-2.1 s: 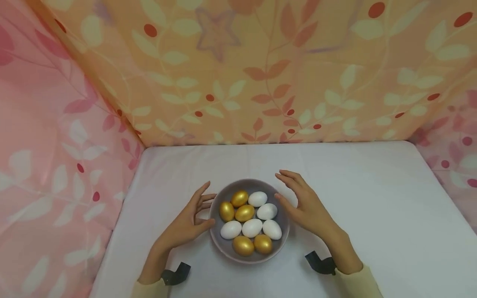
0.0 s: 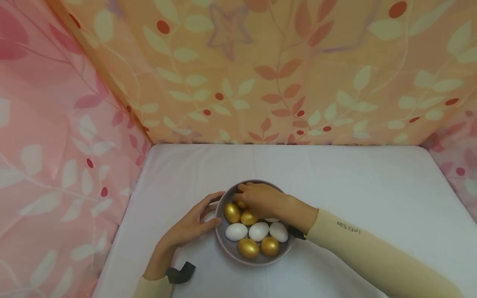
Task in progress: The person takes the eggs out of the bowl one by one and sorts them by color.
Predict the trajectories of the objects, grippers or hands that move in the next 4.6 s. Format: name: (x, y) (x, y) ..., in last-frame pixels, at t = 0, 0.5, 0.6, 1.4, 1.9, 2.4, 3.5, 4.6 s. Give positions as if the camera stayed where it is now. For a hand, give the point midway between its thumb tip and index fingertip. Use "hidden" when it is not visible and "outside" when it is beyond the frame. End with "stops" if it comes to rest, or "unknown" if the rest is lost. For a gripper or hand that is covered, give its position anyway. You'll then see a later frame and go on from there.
golden egg: (241, 203) (253, 194) (255, 193) (278, 176) (304, 184) (304, 188) (298, 190) (295, 191)
right hand: (240, 210) (238, 206) (239, 206) (274, 180) (302, 184) (302, 189) (301, 184) (253, 203)

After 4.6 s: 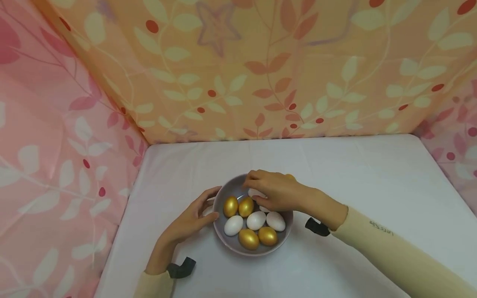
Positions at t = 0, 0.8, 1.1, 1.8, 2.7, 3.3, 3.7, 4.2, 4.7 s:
golden egg: (246, 207) (245, 210) (247, 210) (250, 197) (299, 171) (304, 174) (304, 177) stops
right hand: (248, 196) (244, 215) (248, 215) (247, 202) (299, 172) (303, 173) stops

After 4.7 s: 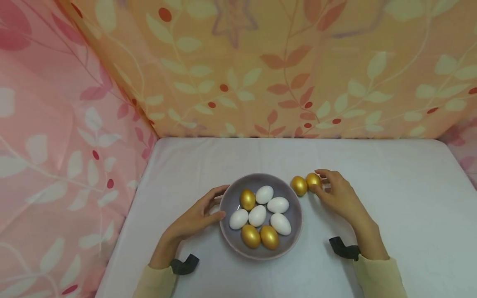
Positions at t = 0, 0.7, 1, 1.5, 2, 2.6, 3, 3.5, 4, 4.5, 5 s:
golden egg: (247, 199) (247, 199) (247, 199) (247, 199) (235, 202) (236, 206) (241, 205) (248, 197) (267, 189) (276, 186) (291, 175)
right hand: (314, 180) (279, 180) (261, 190) (249, 200) (239, 206) (242, 210) (243, 208) (252, 203) (266, 196) (277, 190) (292, 180)

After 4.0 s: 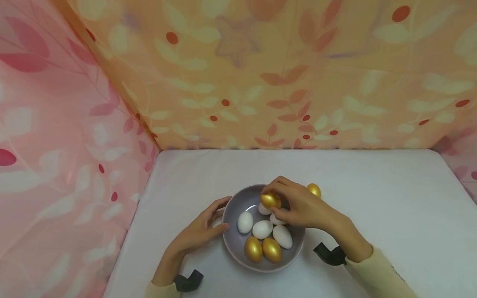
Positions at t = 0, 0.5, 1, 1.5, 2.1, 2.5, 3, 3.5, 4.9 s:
golden egg: (271, 199) (280, 197) (293, 187) (308, 181) (320, 182) (327, 185) (327, 190) stops
right hand: (268, 205) (278, 200) (293, 189) (307, 181) (319, 181) (325, 184) (324, 189) (324, 186) (269, 225)

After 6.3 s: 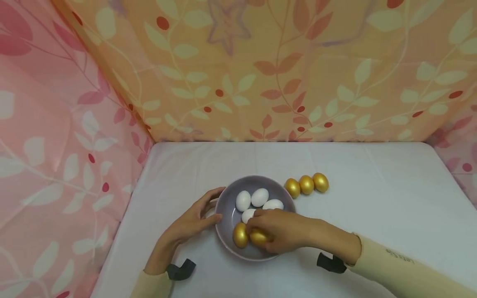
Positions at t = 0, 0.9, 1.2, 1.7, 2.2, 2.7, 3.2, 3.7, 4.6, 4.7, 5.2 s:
golden egg: (259, 237) (284, 196) (300, 183) (327, 177) (340, 177) (338, 181) (336, 182) stops
right hand: (257, 241) (282, 200) (299, 185) (326, 177) (340, 177) (337, 181) (336, 181) (335, 180) (274, 195) (264, 200) (238, 228)

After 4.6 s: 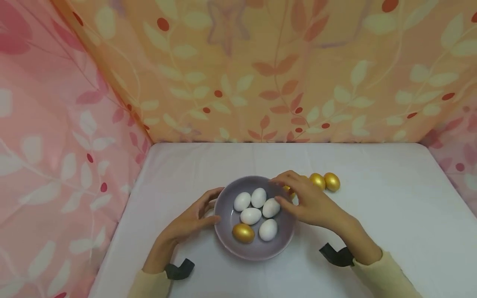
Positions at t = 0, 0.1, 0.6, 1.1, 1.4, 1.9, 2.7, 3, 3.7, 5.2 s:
golden egg: (243, 233) (243, 233) (243, 233) (239, 234) (239, 236) (242, 234) (261, 213) (270, 205) (306, 190) (346, 180)
right hand: (273, 194) (263, 200) (237, 228) (236, 238) (236, 241) (239, 238) (258, 217) (267, 209) (308, 192) (344, 179)

